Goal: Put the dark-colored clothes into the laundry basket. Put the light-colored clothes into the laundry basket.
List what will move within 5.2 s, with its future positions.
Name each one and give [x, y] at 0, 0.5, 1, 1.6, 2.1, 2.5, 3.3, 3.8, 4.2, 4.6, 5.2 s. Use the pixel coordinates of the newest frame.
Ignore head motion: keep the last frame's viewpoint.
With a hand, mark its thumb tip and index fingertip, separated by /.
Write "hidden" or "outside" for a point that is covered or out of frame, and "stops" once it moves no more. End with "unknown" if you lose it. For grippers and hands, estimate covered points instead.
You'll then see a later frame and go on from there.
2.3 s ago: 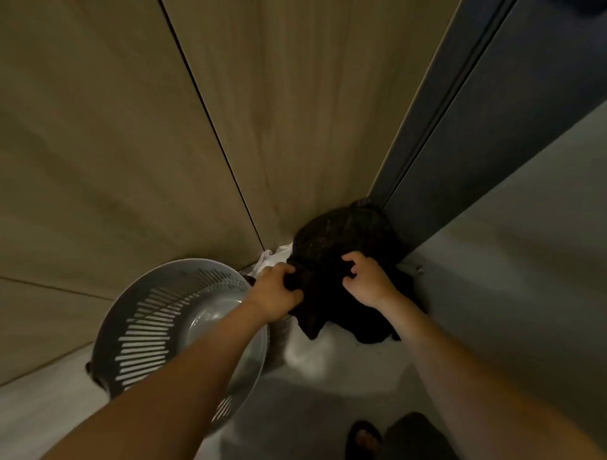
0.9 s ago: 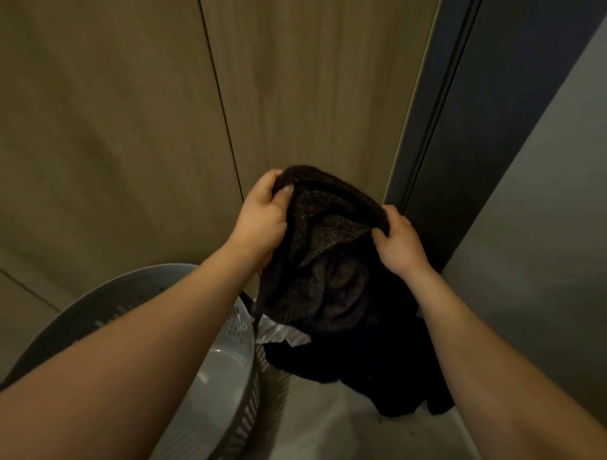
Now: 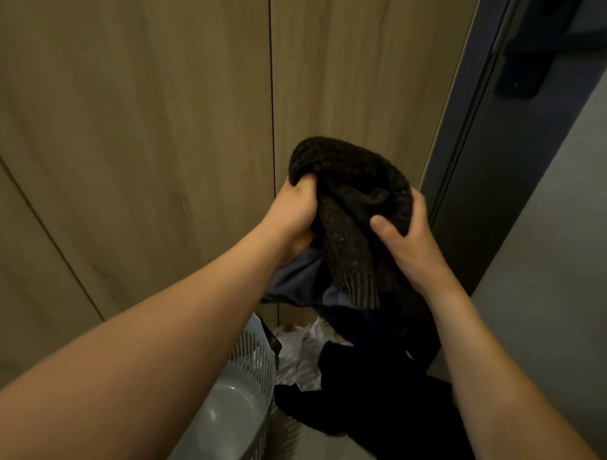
dark brown knit garment: [349, 218] [314, 226] [220, 257] [220, 418] [237, 401] [230, 401] [198, 383] [213, 435] [215, 439] stops
beige printed T-shirt: hidden hidden [265, 352] [265, 352] [265, 352] [265, 352] [265, 352] [265, 352] [265, 352] [265, 352] [341, 311]
left hand: [312, 171]/[324, 172] [299, 214]/[275, 180] [180, 261]/[165, 230] [188, 406]/[185, 408] [243, 348]/[238, 319] [254, 339]/[233, 286] [148, 318]/[150, 312] [197, 373]/[190, 385] [260, 323]/[262, 322] [316, 320]/[312, 318] [306, 323]/[299, 325]
right hand: [366, 218]/[394, 184] [330, 215]/[348, 175] [212, 246]/[229, 217] [236, 313]/[239, 301] [287, 354]/[285, 341] [257, 308]/[248, 296] [197, 314]/[197, 300] [260, 315]/[249, 319] [333, 321]/[326, 323] [359, 331]/[358, 333] [337, 337]/[345, 338]

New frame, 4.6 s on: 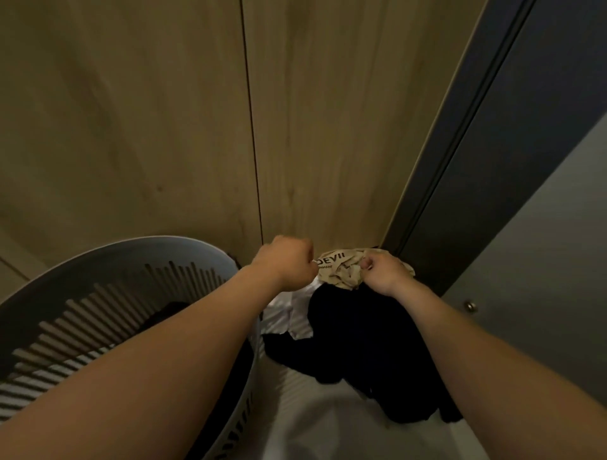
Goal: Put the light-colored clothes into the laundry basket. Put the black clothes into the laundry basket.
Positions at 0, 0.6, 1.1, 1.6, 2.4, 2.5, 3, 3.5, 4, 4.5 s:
beige printed T-shirt: [349, 267] [349, 252] [352, 244] [375, 216] [267, 208] [238, 205] [124, 299] [122, 336] stops
left hand: [312, 261]/[307, 259] [299, 265]/[290, 268] [324, 266]/[313, 241] [341, 231]/[347, 231] [202, 177]/[255, 193] [175, 182]/[236, 203] [97, 280]/[117, 259] [117, 280]/[115, 283] [284, 258]/[285, 253] [352, 301]/[341, 295]
right hand: [365, 272]/[362, 274] [334, 279]/[343, 280] [354, 238]/[350, 241] [397, 184]/[407, 186] [287, 188]/[284, 171] [255, 189]/[254, 171] [146, 280]/[148, 279] [158, 280]/[160, 276] [347, 271]/[346, 269] [386, 350]/[388, 324]

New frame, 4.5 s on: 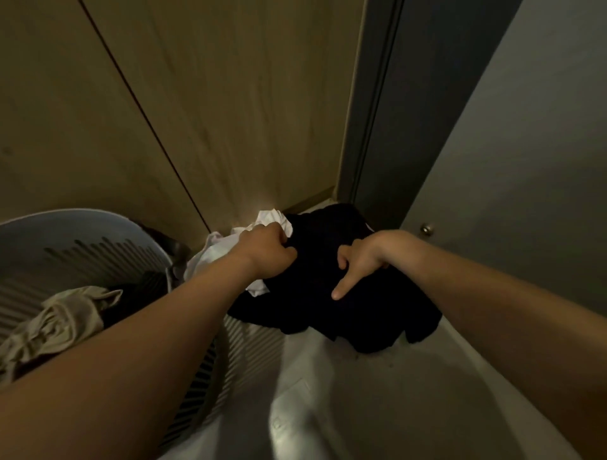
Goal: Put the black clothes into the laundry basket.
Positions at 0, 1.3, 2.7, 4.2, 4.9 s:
black drawstring garment: [351, 289] [277, 229] [233, 176] [207, 191] [103, 67]
left hand: [292, 248]/[282, 245] [171, 97]/[183, 43] outside [10, 22]/outside unknown
right hand: [335, 292]/[341, 265] [267, 234]/[281, 182] [203, 184]/[234, 109] outside [240, 167]/[239, 167]

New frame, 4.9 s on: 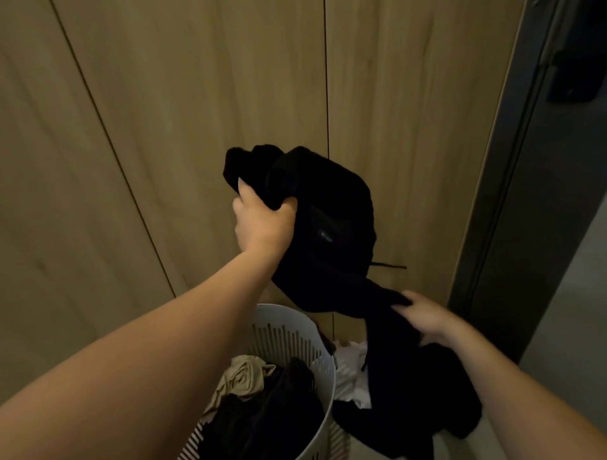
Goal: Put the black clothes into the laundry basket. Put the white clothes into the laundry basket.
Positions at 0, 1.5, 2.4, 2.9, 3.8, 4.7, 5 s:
black drawstring garment: [322, 242] [256, 265] [266, 372] [273, 433] stops
white shirt: [352, 373] [352, 373] [352, 373] [352, 373] [352, 373] [365, 364] [375, 345]
left hand: [288, 192]/[240, 173] [224, 245]/[200, 227] [240, 339]/[210, 343] [256, 388]/[259, 385] [346, 319]/[340, 321] [348, 341]/[343, 342] [358, 341]/[349, 326]
right hand: [390, 305]/[386, 305] [271, 262]/[279, 247] [260, 351]/[277, 352] [268, 393]/[266, 387] [377, 332]/[375, 337] [363, 361]/[363, 358] [387, 330]/[385, 330]

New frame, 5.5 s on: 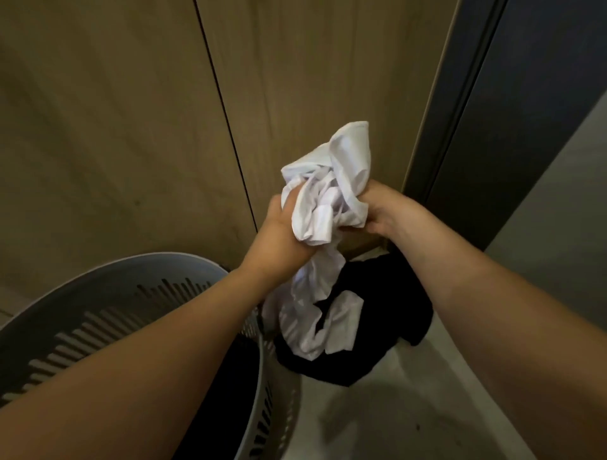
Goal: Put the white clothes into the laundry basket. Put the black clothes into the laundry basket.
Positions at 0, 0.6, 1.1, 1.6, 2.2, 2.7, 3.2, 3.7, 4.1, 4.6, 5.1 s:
white shirt: [322, 223] [202, 137] [129, 190] [36, 263] [91, 285] [62, 272] [123, 346] [130, 355] [177, 340] stops
left hand: [332, 222]/[320, 184] [132, 94]/[146, 66] [22, 185]/[11, 157] [144, 284]/[68, 181] [47, 290]/[51, 260] [33, 286]/[42, 281] [141, 342]/[115, 291] [154, 385]/[149, 405] [146, 315]/[143, 328] [309, 267]/[298, 275] [356, 294]/[336, 293]
right hand: [337, 193]/[334, 200] [220, 257]/[257, 209] [263, 191]/[261, 201] [54, 176]/[46, 214] [209, 303]/[202, 271] [175, 227]/[178, 214] [171, 356]/[187, 311] [199, 358]/[187, 336] [193, 303]/[187, 299] [370, 294]/[372, 299] [375, 318]/[382, 271]

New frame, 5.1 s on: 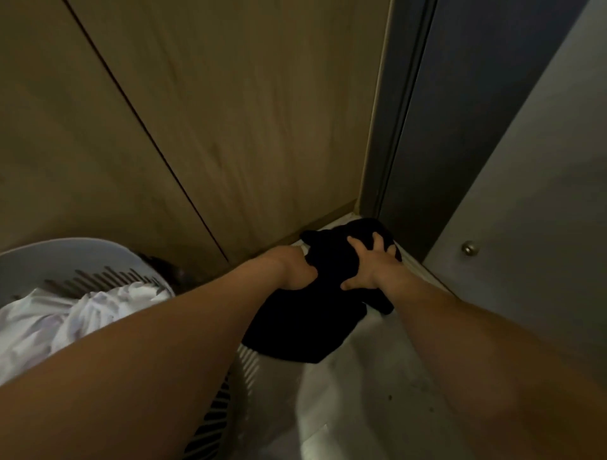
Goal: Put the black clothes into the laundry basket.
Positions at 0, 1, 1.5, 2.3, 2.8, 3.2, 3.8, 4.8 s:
black long-sleeved garment: [322, 294] [331, 268] [328, 254] [157, 104] outside outside outside [80, 406]
left hand: [314, 268]/[295, 268] [327, 280]/[292, 236] [324, 223]/[290, 182] outside unknown
right hand: [341, 291]/[349, 239] [360, 241]/[358, 238] [330, 207]/[325, 190] [105, 257]/[201, 111] [16, 228]/[36, 49] outside outside [46, 415]/[58, 340]

